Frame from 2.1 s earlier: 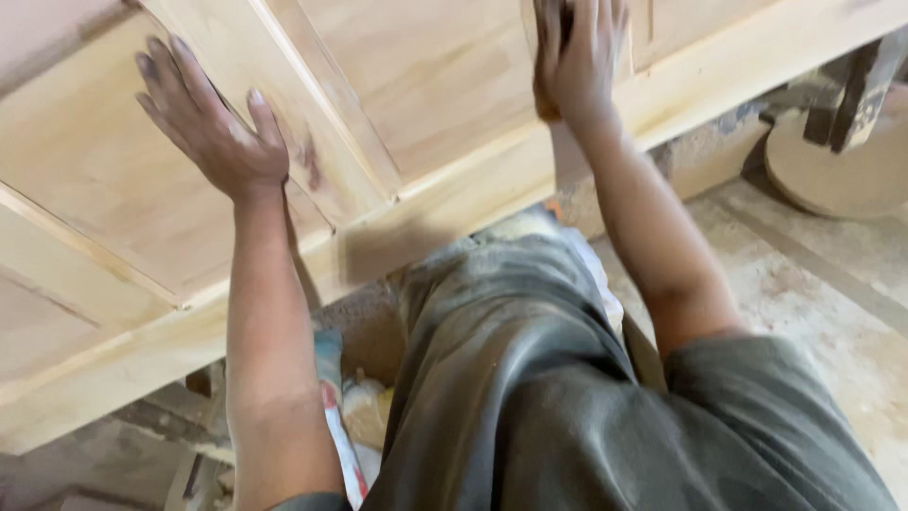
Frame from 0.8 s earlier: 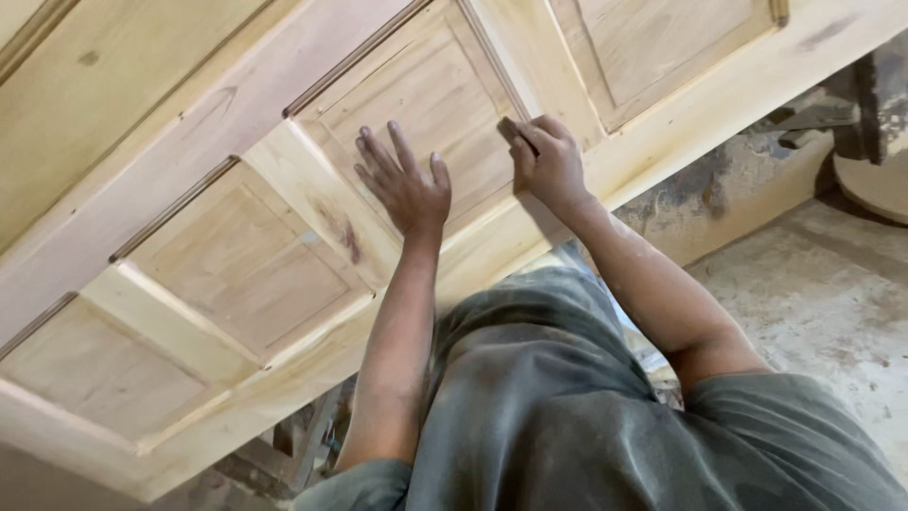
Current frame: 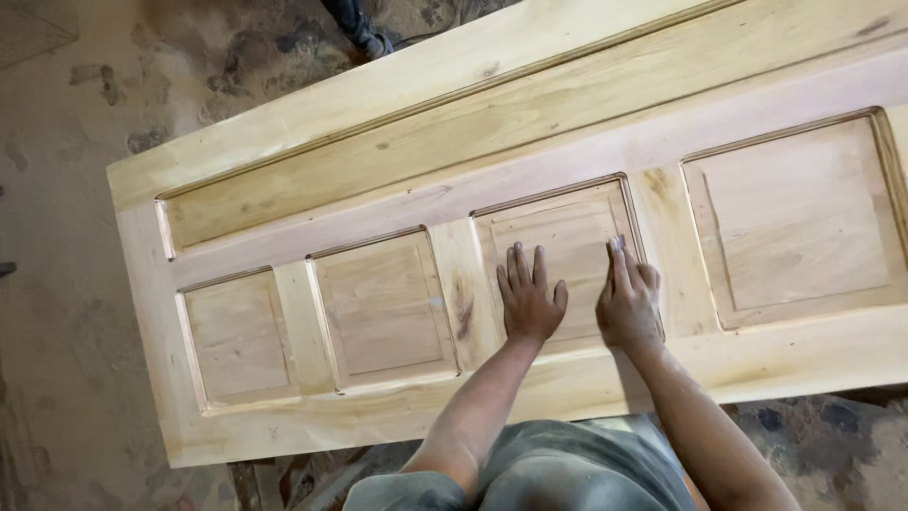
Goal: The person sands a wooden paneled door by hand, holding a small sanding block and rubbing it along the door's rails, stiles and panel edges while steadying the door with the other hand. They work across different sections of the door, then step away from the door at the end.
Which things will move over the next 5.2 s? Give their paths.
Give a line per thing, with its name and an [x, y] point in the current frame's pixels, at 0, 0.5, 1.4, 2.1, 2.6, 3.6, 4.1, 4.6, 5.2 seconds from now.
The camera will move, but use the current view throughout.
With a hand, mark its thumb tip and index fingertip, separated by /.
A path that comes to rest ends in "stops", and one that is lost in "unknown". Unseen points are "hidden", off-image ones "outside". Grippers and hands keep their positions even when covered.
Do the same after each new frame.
small brown sanding block: [616, 248] [621, 264] [620, 274] [613, 242] [626, 273] [509, 337] [459, 342] [467, 343] [468, 326]
left hand: [563, 283]/[535, 246] [563, 290]/[537, 253] [559, 297]/[535, 259] [564, 297]/[539, 258] [565, 298]/[540, 259] [457, 374]/[446, 356] [387, 339]/[376, 311] [399, 336]/[379, 302] [387, 263]/[357, 231]
right hand: [616, 277]/[618, 251] [619, 285]/[620, 256] [620, 283]/[626, 256] [615, 267]/[617, 233] [622, 291]/[627, 261] [508, 349]/[513, 345] [460, 347]/[473, 327] [461, 351]/[478, 329] [465, 331]/[480, 309]

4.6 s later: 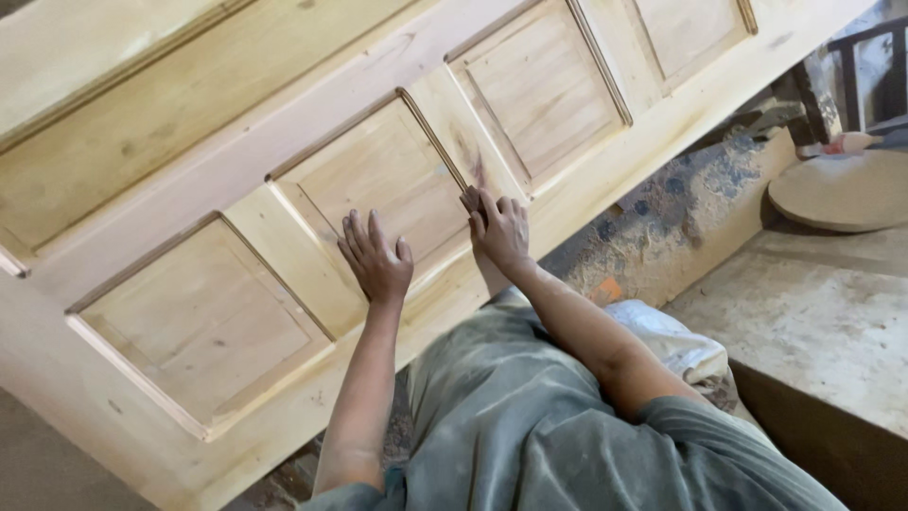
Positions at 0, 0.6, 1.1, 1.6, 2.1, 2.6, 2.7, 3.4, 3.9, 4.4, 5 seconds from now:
small brown sanding block: [471, 202] [461, 189] [465, 192] [471, 194] [443, 149] [439, 153] [455, 178] [448, 157] [455, 175] [453, 171] [436, 141]
left hand: [396, 231]/[364, 202] [345, 162]/[294, 135] [390, 203]/[348, 180] stops
right hand: [469, 212]/[477, 183] [460, 196]/[468, 166] [457, 190]/[464, 156] [462, 196]/[470, 163] [446, 159]/[449, 145] [446, 162]/[443, 131] [449, 168]/[449, 138] [455, 164]/[452, 129] [457, 174]/[450, 140] [450, 170]/[448, 137] [436, 148]/[444, 117]

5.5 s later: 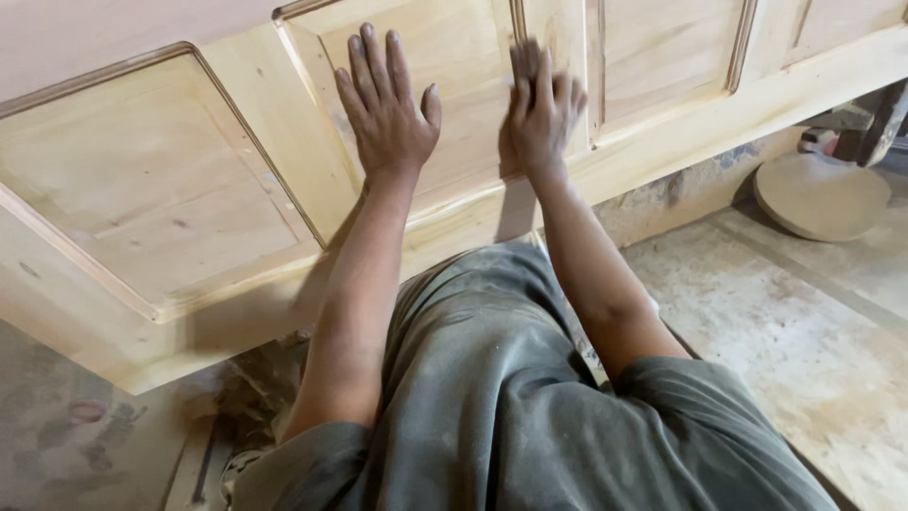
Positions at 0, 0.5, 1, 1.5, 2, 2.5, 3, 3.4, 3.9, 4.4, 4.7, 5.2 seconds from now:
small brown sanding block: [525, 60] [576, 135] [488, 176] [427, 218] [398, 208] [445, 209] [466, 181] [447, 196] [453, 189] [368, 181] [361, 186] [332, 124]
left hand: [430, 84]/[386, 33] [392, 118]/[373, 97] [324, 236]/[282, 239] [327, 238]/[285, 239] [328, 235]/[287, 238] [329, 237]/[288, 237] [330, 237]/[290, 235] [327, 239]/[286, 238] [331, 241]/[293, 236] [304, 227]/[254, 213] [230, 131]/[156, 103] [243, 134]/[167, 102]
right hand: [520, 66]/[549, 29] [575, 149]/[573, 155] [515, 179]/[499, 169] [461, 218]/[430, 212] [441, 201]/[412, 197] [467, 209]/[434, 208] [492, 184]/[461, 177] [474, 196]/[448, 190] [486, 190]/[463, 179] [392, 206]/[379, 183] [368, 216]/[370, 191] [330, 146]/[334, 112]

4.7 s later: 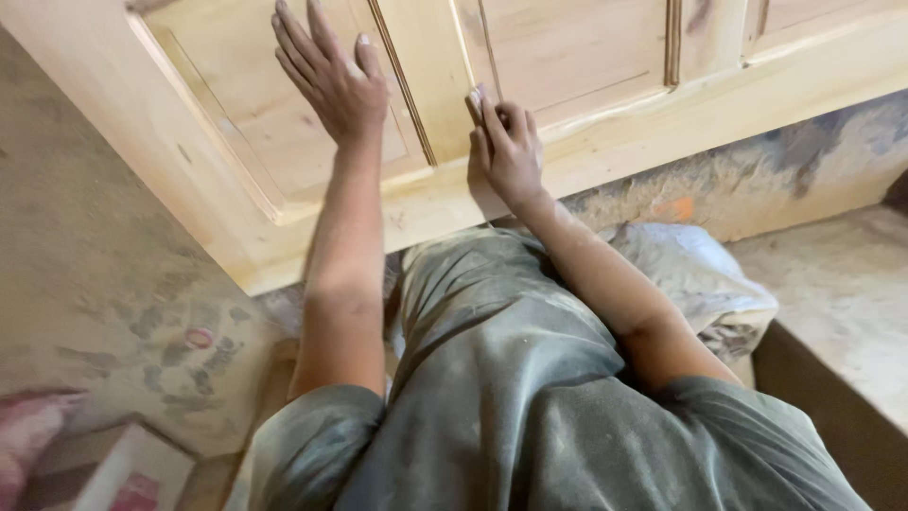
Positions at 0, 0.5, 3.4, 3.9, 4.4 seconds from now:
small brown sanding block: [478, 104] [460, 29] hidden hidden hidden
left hand: [361, 43]/[304, 5] [374, 44]/[315, 1] [362, 41]/[309, 5] [360, 49]/[306, 19] [350, 57]/[302, 18]
right hand: [480, 138]/[487, 108] [454, 55]/[465, 13] unknown

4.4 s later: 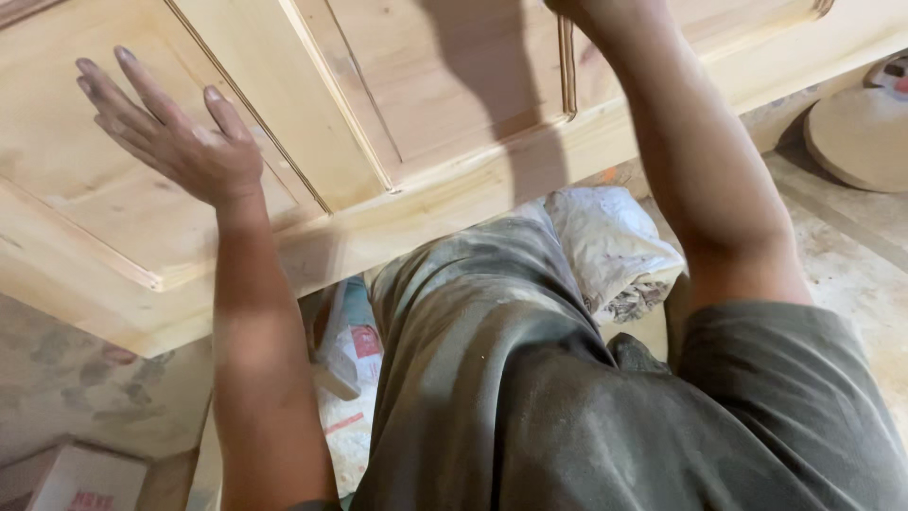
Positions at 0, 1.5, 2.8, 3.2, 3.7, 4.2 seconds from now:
small brown sanding block: hidden hidden [540, 50] [541, 33] [348, 53] [374, 85]
left hand: [200, 96]/[121, 57] [218, 88]/[141, 77] [191, 97]/[107, 67] [198, 98]/[113, 69] [220, 80]/[132, 67] [232, 78]/[145, 57]
right hand: [549, 6]/[551, 1] outside [542, 48]/[552, 25] [545, 25]/[552, 6] [365, 83]/[367, 59] [366, 79]/[373, 61]

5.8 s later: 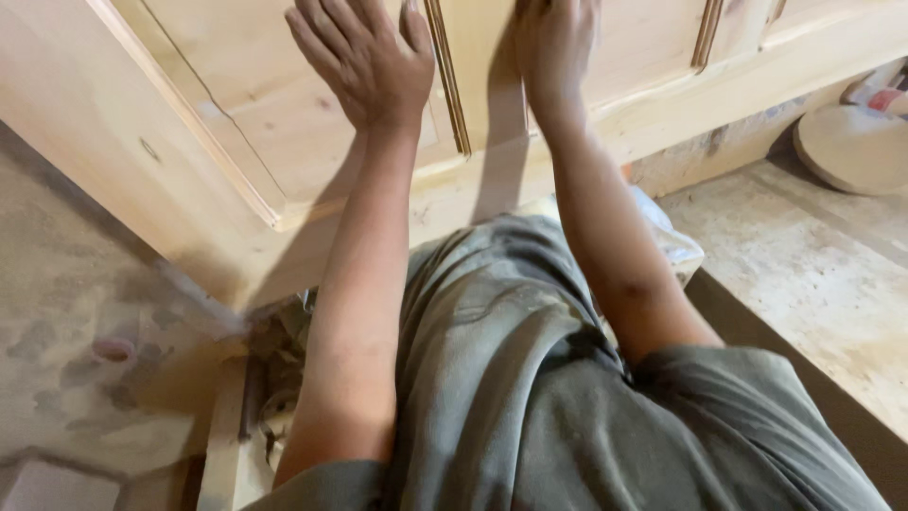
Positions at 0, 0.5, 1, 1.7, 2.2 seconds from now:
small brown sanding block: hidden hidden [550, 27] outside [538, 23]
right hand: outside outside [546, 20]/[556, 6] [534, 0]/outside [532, 6]/outside

